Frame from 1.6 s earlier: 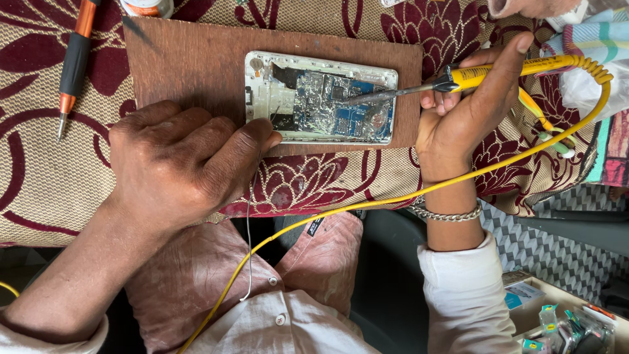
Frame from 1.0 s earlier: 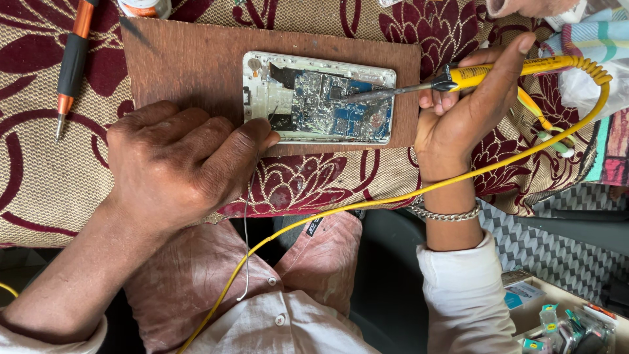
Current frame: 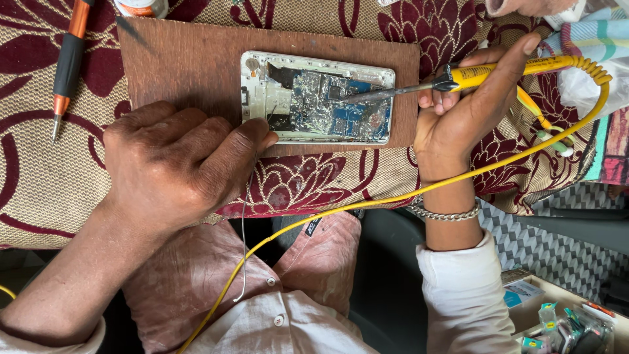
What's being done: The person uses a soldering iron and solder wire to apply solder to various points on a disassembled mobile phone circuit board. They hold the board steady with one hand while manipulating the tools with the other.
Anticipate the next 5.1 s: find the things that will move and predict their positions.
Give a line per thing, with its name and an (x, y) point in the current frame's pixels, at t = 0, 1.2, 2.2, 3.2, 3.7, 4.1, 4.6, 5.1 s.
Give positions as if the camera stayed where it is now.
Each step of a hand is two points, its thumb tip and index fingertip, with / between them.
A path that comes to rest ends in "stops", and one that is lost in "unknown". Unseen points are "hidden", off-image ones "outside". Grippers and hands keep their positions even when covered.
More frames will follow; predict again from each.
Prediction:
yellow soldering iron: (470, 76) (472, 74) (468, 75) (467, 77) (474, 83) (475, 114) (460, 142) (457, 146)
left hand: (270, 134)/(253, 127) (267, 137)/(253, 127) (268, 135)/(253, 126) (266, 135)/(254, 126) (264, 136)/(253, 127) (265, 138)/(251, 129) (257, 137)/(250, 131) (253, 141)/(249, 133)
right hand: (539, 55)/(480, 70) (539, 58)/(476, 71) (526, 57)/(473, 75) (535, 55)/(477, 77) (534, 67)/(498, 67) (471, 109)/(579, 108) (516, 145)/(511, 123) (514, 133)/(503, 130)

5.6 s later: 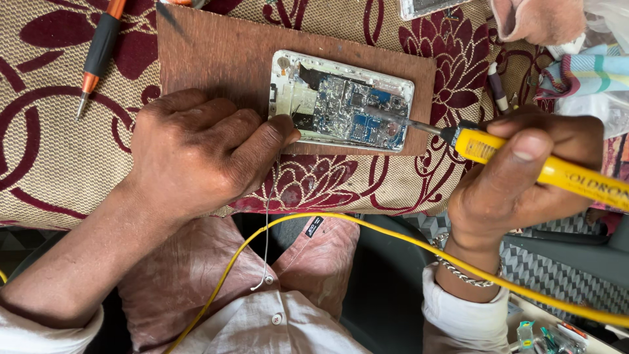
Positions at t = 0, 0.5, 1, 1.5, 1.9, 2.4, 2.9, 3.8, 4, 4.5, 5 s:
yellow soldering iron: (478, 147) (474, 159) (474, 157) (474, 157) (477, 159) (476, 159) (480, 159) (503, 96) (482, 106) (480, 116) (478, 119)
right hand: (545, 156)/(532, 145) (522, 172)/(523, 146) (524, 167)/(526, 148) (524, 171)/(524, 148) (529, 172)/(528, 151) (523, 174)/(526, 148) (533, 174)/(531, 150) (547, 117)/(489, 111) (559, 115)/(482, 110) (563, 106)/(484, 112) (559, 101)/(491, 110)

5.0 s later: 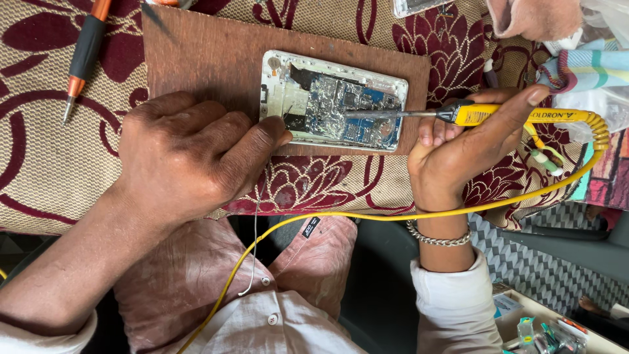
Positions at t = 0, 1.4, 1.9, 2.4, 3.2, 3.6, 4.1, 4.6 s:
yellow soldering iron: (474, 115) (474, 106) (476, 104) (469, 104) (470, 104) (467, 104) (474, 103) (464, 102)
right hand: (554, 96)/(487, 106) (556, 89)/(485, 98) (556, 86)/(488, 96) (537, 91)/(476, 97) (542, 88)/(480, 98) (534, 93)/(476, 100) (550, 87)/(488, 95) (529, 92)/(473, 96)

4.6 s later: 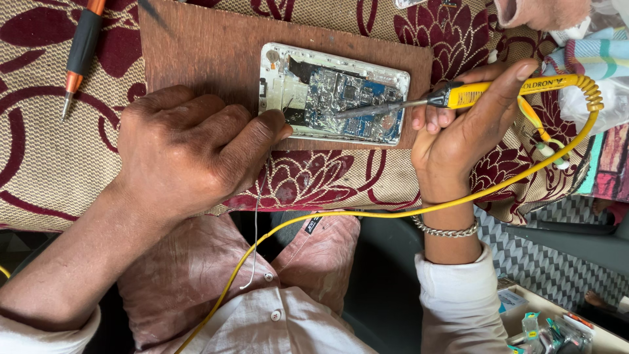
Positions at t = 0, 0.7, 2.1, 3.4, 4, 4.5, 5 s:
right hand: (531, 83)/(474, 89) (536, 82)/(478, 91) (547, 77)/(476, 91) (532, 85)/(471, 93) (528, 83)/(470, 92) (541, 79)/(475, 91) (531, 82)/(473, 93)

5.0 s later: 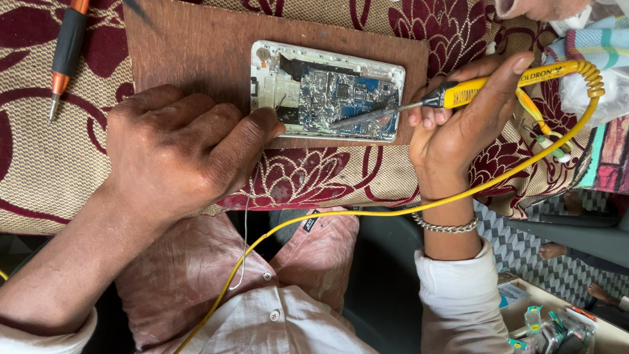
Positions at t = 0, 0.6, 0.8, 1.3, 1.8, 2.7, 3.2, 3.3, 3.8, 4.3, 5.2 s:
yellow soldering iron: (460, 93) (471, 89) (471, 89) (472, 86) (472, 89) (452, 87) (445, 88) (445, 88) (443, 86) (447, 84) (448, 84)
thin silver solder wire: (247, 204) (246, 202) (245, 203) (241, 212) (224, 215) (208, 217) (210, 218) (211, 217) (214, 216) stops
left hand: (268, 123)/(266, 114) (268, 125)/(265, 114) (270, 126)/(262, 113) (278, 128)/(249, 127) (282, 129)/(248, 127) (275, 130)/(265, 112) (278, 132)/(265, 114) (277, 129)/(264, 113) (276, 124)/(265, 111) stops
right hand: (530, 73)/(471, 86) (552, 62)/(481, 79) (550, 67)/(488, 75) (543, 74)/(496, 61) (549, 71)/(476, 79) (517, 85)/(458, 80) (501, 91)/(447, 80) (501, 93)/(447, 81) (504, 89)/(447, 80) (511, 88)/(451, 80) (509, 99)/(456, 76)

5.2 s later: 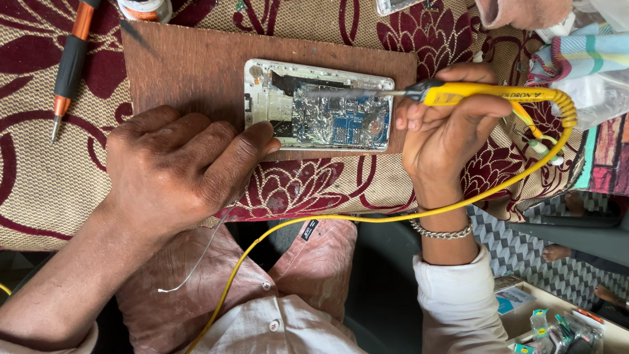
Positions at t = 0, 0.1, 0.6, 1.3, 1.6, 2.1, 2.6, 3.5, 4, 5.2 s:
yellow soldering iron: (440, 94) (447, 91) (440, 93) (433, 93) (435, 96) (437, 96) (441, 92) (439, 89) (443, 87) (483, 96)
right hand: (500, 108)/(448, 86) (510, 106)/(455, 83) (501, 99)/(450, 85) (494, 100)/(441, 86) (491, 99)/(445, 87) (496, 103)/(446, 89) (500, 102)/(450, 86) (490, 91)/(455, 82) (503, 89)/(448, 87) (506, 87)/(473, 94)

